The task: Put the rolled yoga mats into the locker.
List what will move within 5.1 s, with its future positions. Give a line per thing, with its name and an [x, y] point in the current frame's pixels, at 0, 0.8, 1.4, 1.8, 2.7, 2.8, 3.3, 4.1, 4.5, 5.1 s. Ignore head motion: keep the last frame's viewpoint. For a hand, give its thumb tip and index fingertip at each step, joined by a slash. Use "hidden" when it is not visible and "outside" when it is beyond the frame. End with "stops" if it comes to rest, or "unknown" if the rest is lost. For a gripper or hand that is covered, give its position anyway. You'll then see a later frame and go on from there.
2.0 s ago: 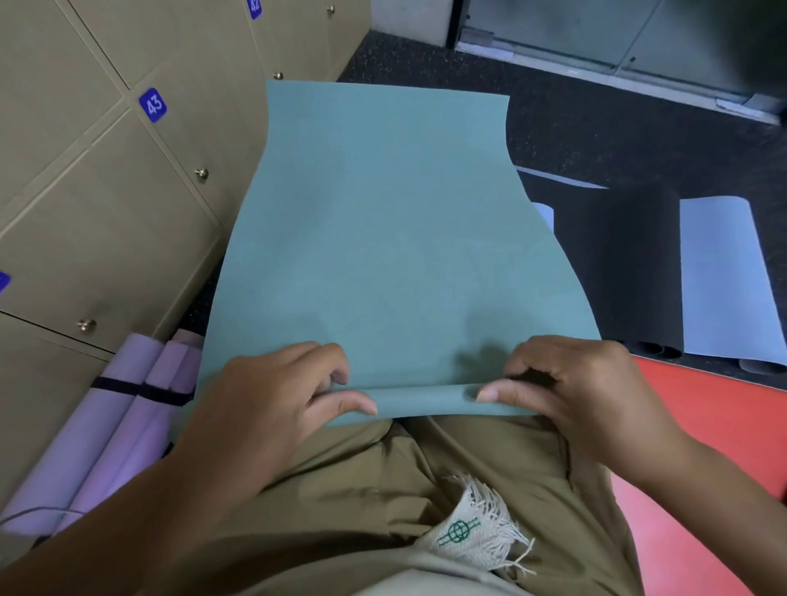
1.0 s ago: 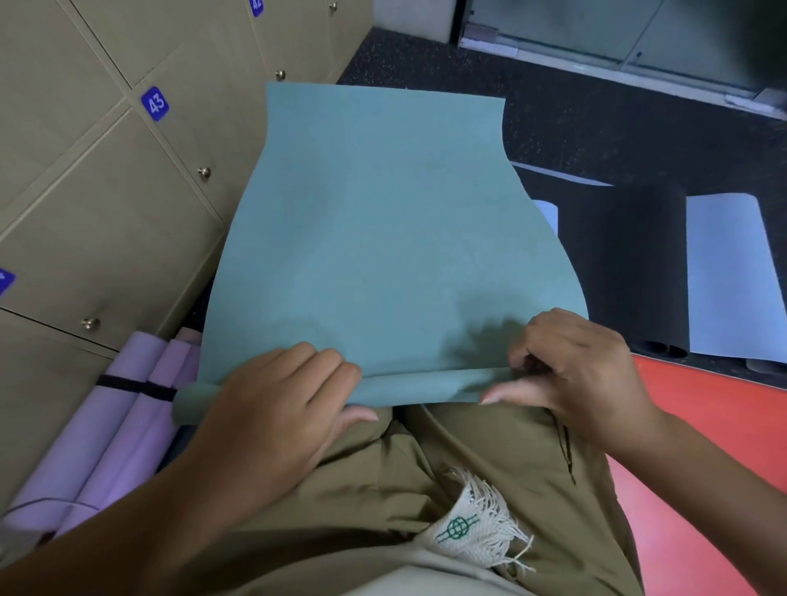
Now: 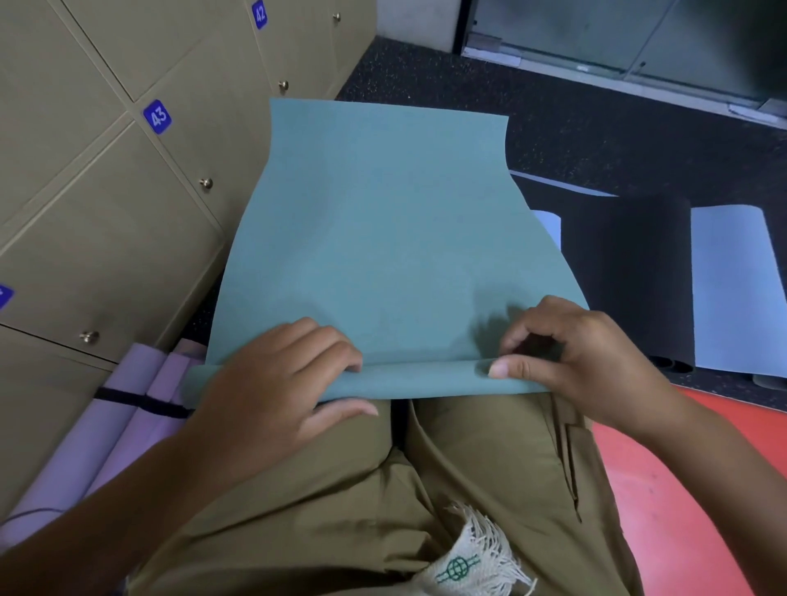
teal yoga mat: [393, 270] [398, 246] [398, 231] [395, 223] [393, 204] [394, 203] [395, 193] [395, 183] [399, 178] [402, 180]
left hand: [378, 399]/[346, 366] [369, 321]/[360, 326] [373, 319]/[355, 316] [377, 287]/[369, 286] [383, 271]/[368, 259] [386, 266]/[371, 253] [385, 282]/[378, 244] [393, 229]/[387, 214] [400, 254]/[388, 211] [408, 198]/[388, 193]
right hand: [492, 371]/[508, 359] [482, 328]/[497, 328] [480, 297]/[493, 306] [480, 294]/[484, 295] [467, 282]/[474, 255] [472, 274]/[470, 254] [467, 238]/[458, 252] [463, 245]/[467, 218] [469, 212]/[468, 207] [459, 221]/[472, 191]

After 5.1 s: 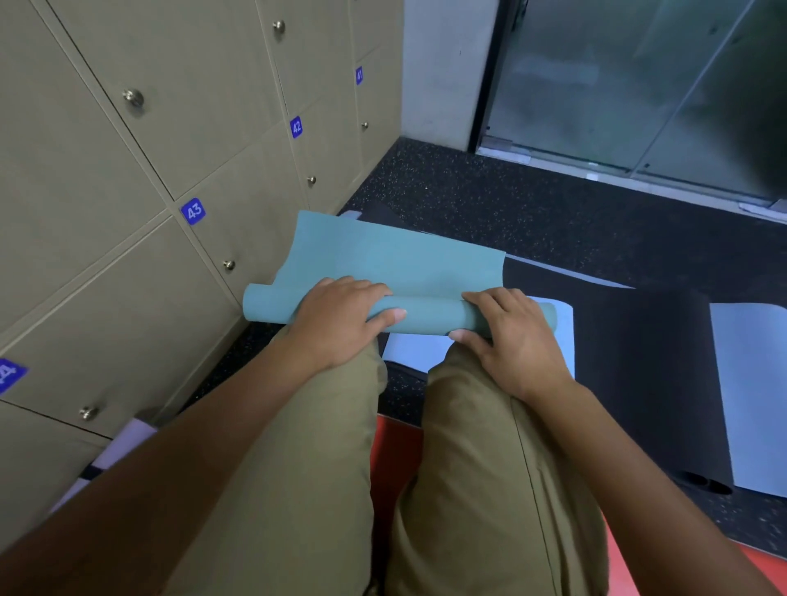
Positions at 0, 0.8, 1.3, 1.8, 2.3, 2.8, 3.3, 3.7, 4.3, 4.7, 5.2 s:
teal yoga mat: [400, 289] [403, 290] [424, 280] [422, 427] [398, 568] [398, 546] [405, 514] [404, 496] [408, 463] [409, 443] [414, 415]
left hand: [402, 310]/[387, 298] [391, 293]/[354, 276] [400, 304]/[377, 255] [375, 510]/[362, 418] outside outside/[369, 561] [374, 587]/[393, 507] outside/[392, 509] [372, 535]/[400, 436] [377, 478]/[395, 419] [402, 478]/[415, 413]
right hand: [454, 332]/[469, 300] [436, 304]/[463, 289] [474, 289]/[506, 271] [487, 500]/[520, 439] outside outside/[469, 583] outside/[476, 533] [468, 547]/[461, 493] [476, 504]/[482, 458] [475, 481]/[481, 425] [479, 416]/[485, 390]

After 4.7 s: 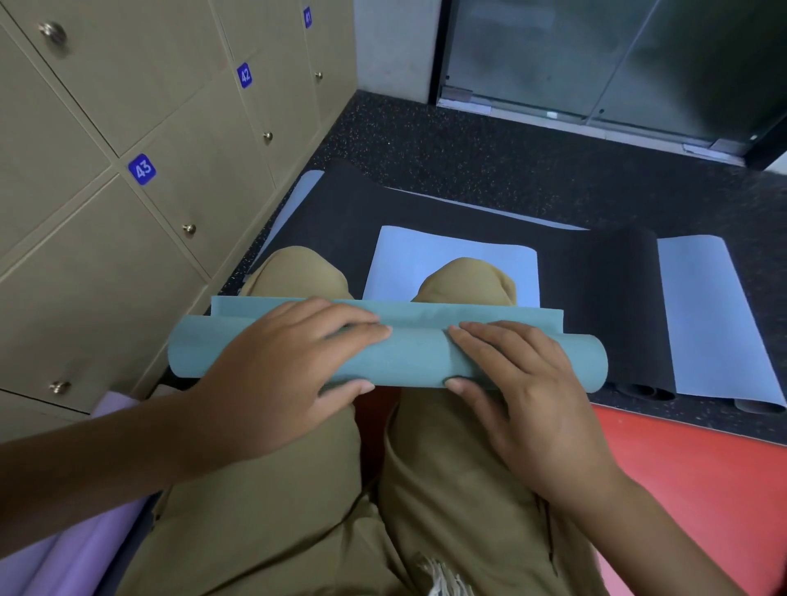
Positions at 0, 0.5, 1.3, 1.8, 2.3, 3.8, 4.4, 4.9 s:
teal yoga mat: [393, 350] [396, 328] [382, 292] [419, 240] [507, 145] [531, 321] [515, 324] [508, 324]
left hand: [367, 381]/[379, 330] [389, 383]/[397, 326] [417, 336]/[378, 280] [430, 282]/[398, 232] [515, 229]/[487, 146] [641, 324]/[591, 283] [640, 328]/[587, 286] [640, 332]/[586, 285]
right hand: [455, 376]/[458, 329] [456, 321]/[460, 303] [499, 307]/[527, 256] [559, 219]/[598, 169] outside outside [786, 503]/outside [766, 468]/[781, 482]

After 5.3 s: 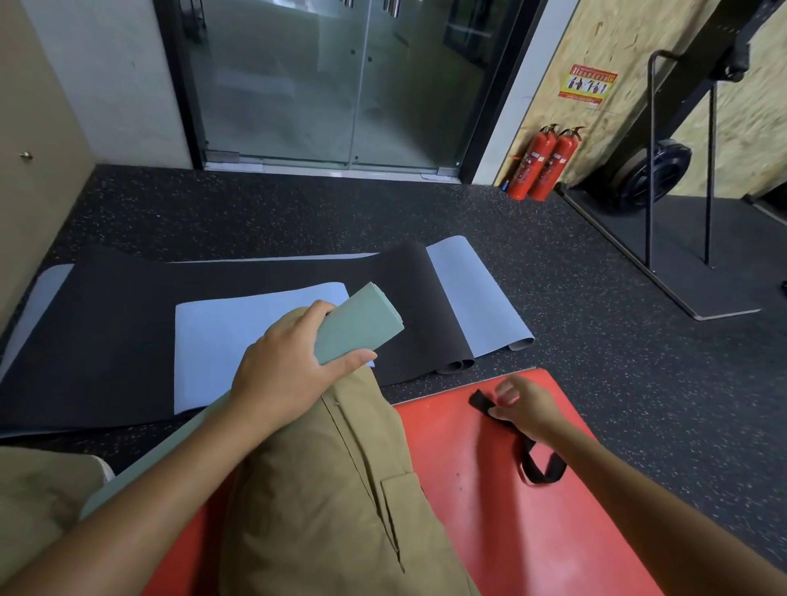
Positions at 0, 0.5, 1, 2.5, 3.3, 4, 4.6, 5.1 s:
teal yoga mat: [273, 383] [271, 387] [267, 390] [242, 406] [243, 398] [248, 392] [243, 390] [191, 360]
black elastic strap loop: [498, 414] [502, 419] [487, 406] [370, 326] [352, 334] [321, 345] [302, 346] [202, 312]
left hand: [372, 351]/[338, 322] [370, 351]/[337, 322] [368, 353]/[333, 323] [373, 369]/[340, 320] [385, 334]/[369, 293] [318, 356]/[311, 330] [345, 341]/[325, 311] [254, 322]/[247, 267]
right hand: [493, 417]/[499, 400] [496, 431]/[506, 414] [482, 390]/[493, 399] [366, 343]/[362, 300] [363, 331]/[356, 302] [352, 308]/[361, 285] [329, 293]/[331, 261] [286, 231]/[282, 196]

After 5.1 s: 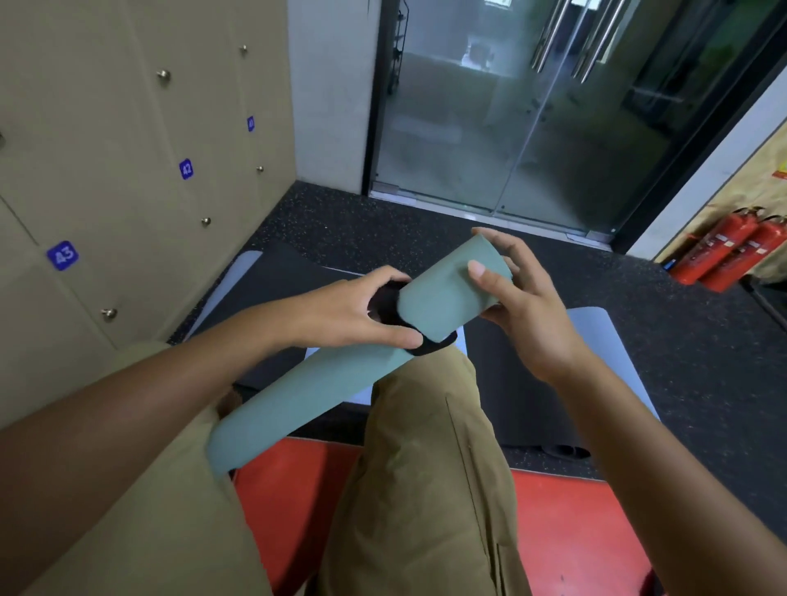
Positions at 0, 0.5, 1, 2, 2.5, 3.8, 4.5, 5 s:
teal yoga mat: [363, 356] [224, 261] outside outside outside hidden hidden hidden
black elastic strap loop: [400, 322] [290, 213] [65, 291] outside outside hidden hidden hidden
left hand: [425, 341]/[421, 289] [282, 258]/[270, 226] [66, 350]/[64, 301] outside outside [156, 328]/[148, 312] [289, 324]/[282, 319] [323, 326]/[317, 319]
right hand: [470, 267]/[472, 236] [360, 153]/[362, 144] [164, 248]/[181, 215] [45, 440]/[49, 424] [36, 445]/[29, 428] [214, 310]/[213, 298] [326, 352]/[329, 345] [349, 378]/[354, 364]

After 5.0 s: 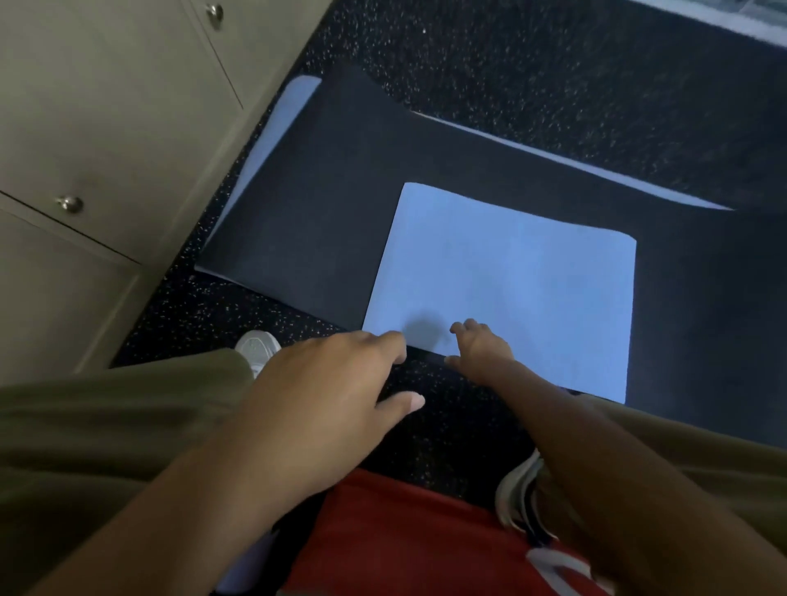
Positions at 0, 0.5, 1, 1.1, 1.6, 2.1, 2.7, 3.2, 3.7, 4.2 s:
small light blue mat: [510, 289] [510, 289] [509, 297] [508, 295] [517, 267] [593, 348] [594, 442] [600, 335] [585, 379] [593, 420]
left hand: [436, 382]/[419, 340] [429, 375]/[405, 348] [467, 368]/[441, 340] [470, 366]/[446, 338] [492, 335]/[465, 307] [548, 326]/[515, 265] [468, 323]/[469, 333] [479, 208]/[482, 190] [624, 240]/[594, 203] [502, 196]/[492, 202]
right hand: [446, 357]/[456, 329] [455, 373]/[465, 313] [465, 365]/[461, 331] [471, 360]/[464, 343] [516, 304]/[500, 299] [634, 282]/[598, 269] [622, 287]/[638, 227] [529, 434]/[552, 408] [595, 260]/[594, 244] [682, 322]/[710, 305]

